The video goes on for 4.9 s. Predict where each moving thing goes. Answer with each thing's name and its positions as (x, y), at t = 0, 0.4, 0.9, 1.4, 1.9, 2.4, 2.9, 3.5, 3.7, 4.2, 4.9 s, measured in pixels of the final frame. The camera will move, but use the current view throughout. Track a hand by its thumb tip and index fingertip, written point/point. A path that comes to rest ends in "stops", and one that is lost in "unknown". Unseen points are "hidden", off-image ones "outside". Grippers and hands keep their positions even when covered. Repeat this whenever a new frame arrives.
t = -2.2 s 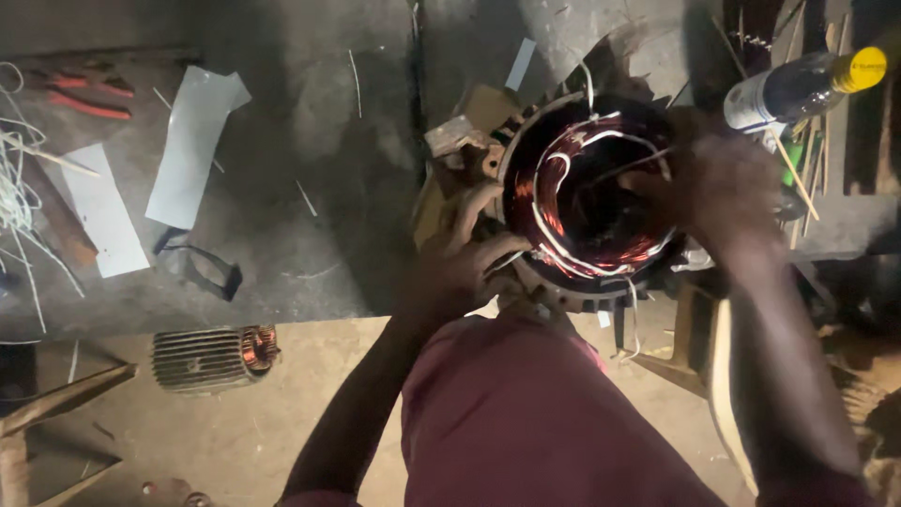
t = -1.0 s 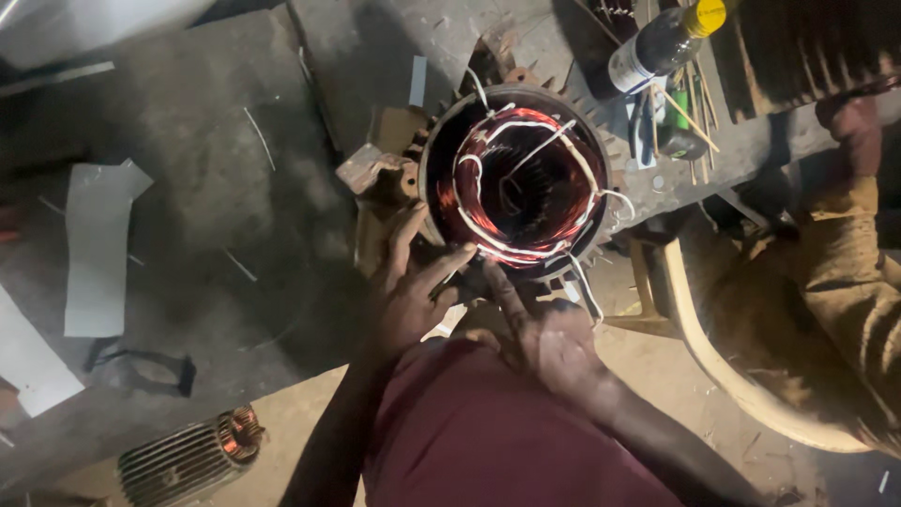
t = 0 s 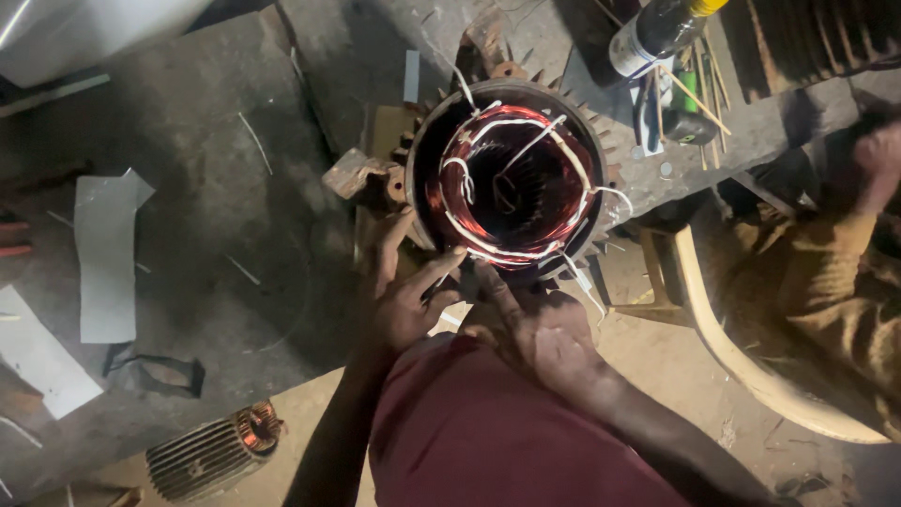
left hand: (467, 296)/(459, 251) (468, 295)/(459, 251) (467, 291)/(458, 249) (460, 297)/(457, 256) (469, 299)/(451, 251) (467, 299)/(448, 252) (434, 298)/(436, 258) (452, 304)/(439, 263) (433, 297)/(435, 268) (423, 306)/(414, 278) (446, 302)/(434, 268)
right hand: (475, 332)/(486, 258) (476, 332)/(489, 259) (483, 327)/(488, 255) (481, 334)/(490, 260) (479, 323)/(481, 252) (486, 327)/(482, 265) (509, 321)/(499, 288) (567, 326)/(516, 307) (543, 319)/(522, 272) (562, 266)/(570, 202) (533, 161)/(550, 147)

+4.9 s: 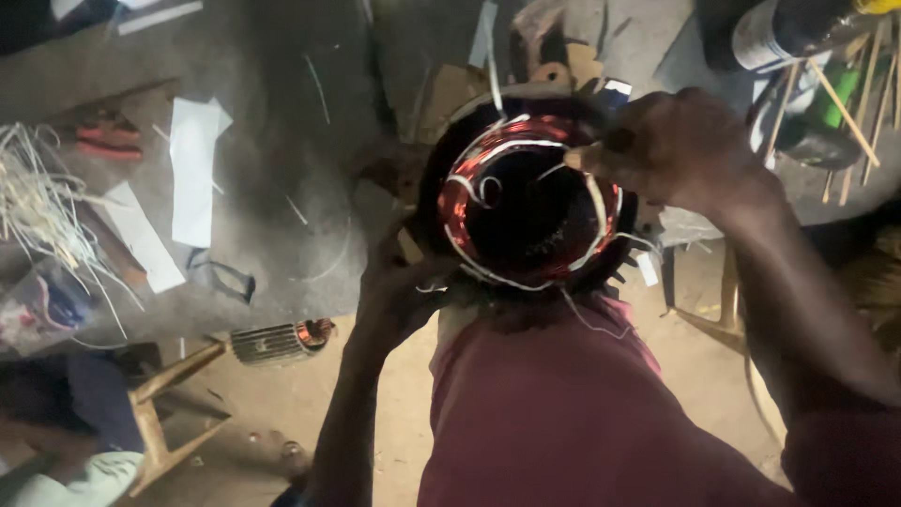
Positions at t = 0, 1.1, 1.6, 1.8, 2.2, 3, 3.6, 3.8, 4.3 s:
left hand: (456, 293)/(450, 260) (469, 301)/(470, 255) (437, 297)/(464, 265) (434, 297)/(467, 263) (438, 295)/(469, 265) (435, 281)/(462, 259) (430, 283)/(462, 268) (453, 300)/(461, 267) (460, 304)/(461, 267)
right hand: (582, 171)/(614, 152) (480, 329)/(486, 275) (461, 343)/(486, 292) (461, 343)/(489, 282) (470, 336)/(483, 276) (452, 333)/(489, 277) (450, 332)/(479, 271) (492, 344)/(544, 282) (560, 316)/(596, 270)

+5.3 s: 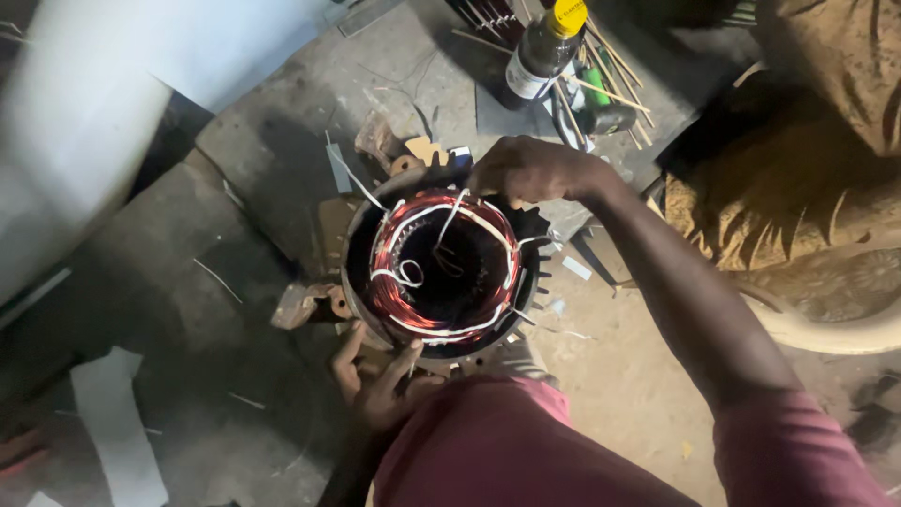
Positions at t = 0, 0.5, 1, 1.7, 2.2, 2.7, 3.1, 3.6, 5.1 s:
right hand: (474, 183)/(468, 189) (448, 212)/(460, 192) (449, 199)/(456, 192) (479, 437)/(473, 386) (485, 404)/(470, 348) (476, 404)/(454, 343) (469, 408)/(450, 337) (475, 406)/(462, 348) (523, 340)/(534, 258)

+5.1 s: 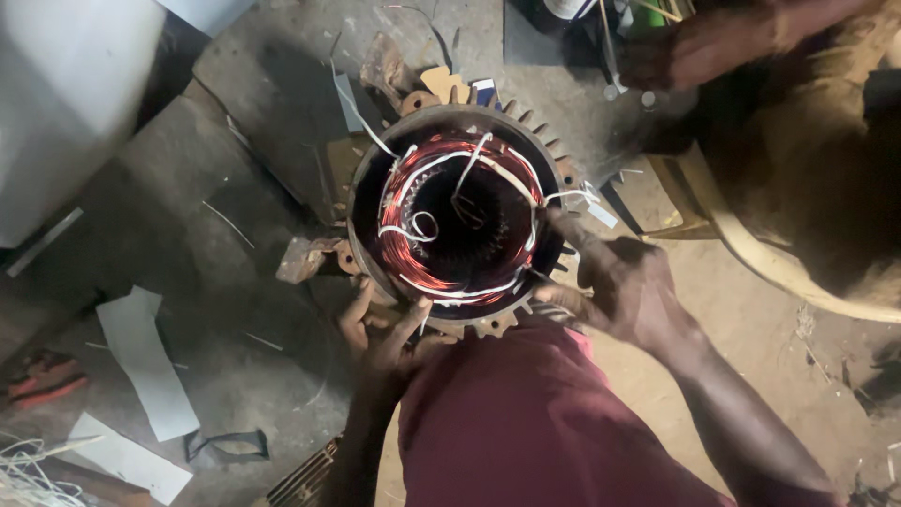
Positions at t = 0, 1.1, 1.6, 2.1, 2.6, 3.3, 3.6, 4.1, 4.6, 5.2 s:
left hand: (446, 336)/(422, 301) (441, 313)/(421, 293) (450, 327)/(432, 292) (433, 321)/(430, 291) (453, 330)/(420, 286) (436, 328)/(422, 290) stops
right hand: (544, 300)/(562, 210) (449, 169)/(477, 104) (502, 351)/(472, 302) (467, 353)/(452, 290) (494, 344)/(475, 290) (493, 343)/(475, 293) (483, 347)/(463, 295) stops

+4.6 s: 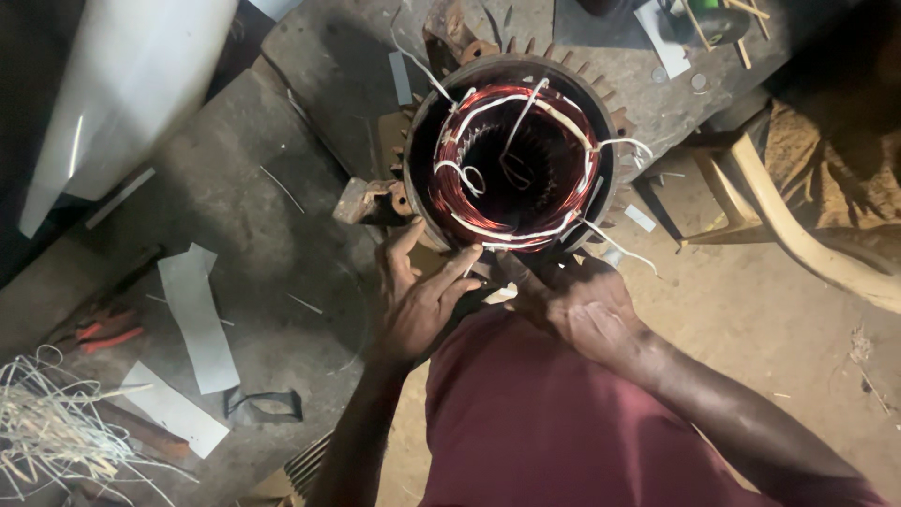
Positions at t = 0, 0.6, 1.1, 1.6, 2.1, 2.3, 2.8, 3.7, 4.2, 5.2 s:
right hand: (513, 307)/(501, 248) (517, 307)/(504, 247) (516, 299)/(492, 245) (521, 302)/(505, 246) (522, 307)/(504, 245) (527, 305)/(509, 249) (532, 292)/(509, 246) (589, 232)/(593, 137) (671, 134)/(629, 140) (547, 291)/(506, 249)

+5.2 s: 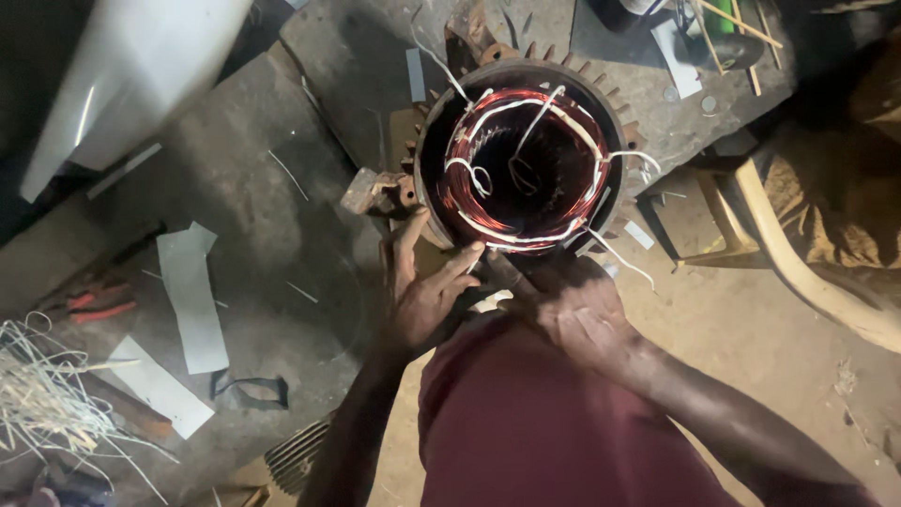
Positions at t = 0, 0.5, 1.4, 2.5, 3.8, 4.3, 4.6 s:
left hand: (474, 281)/(478, 245) (471, 277)/(477, 243) (469, 284)/(469, 257) (478, 281)/(478, 248) (628, 217)/(592, 153) (629, 206)/(599, 142) (629, 199)/(596, 140)
right hand: (544, 299)/(507, 254) (526, 304)/(519, 240) (589, 239)/(615, 158) (543, 132)/(565, 88) (661, 157)/(610, 117) (601, 46)/(566, 54) (523, 71)/(493, 76)

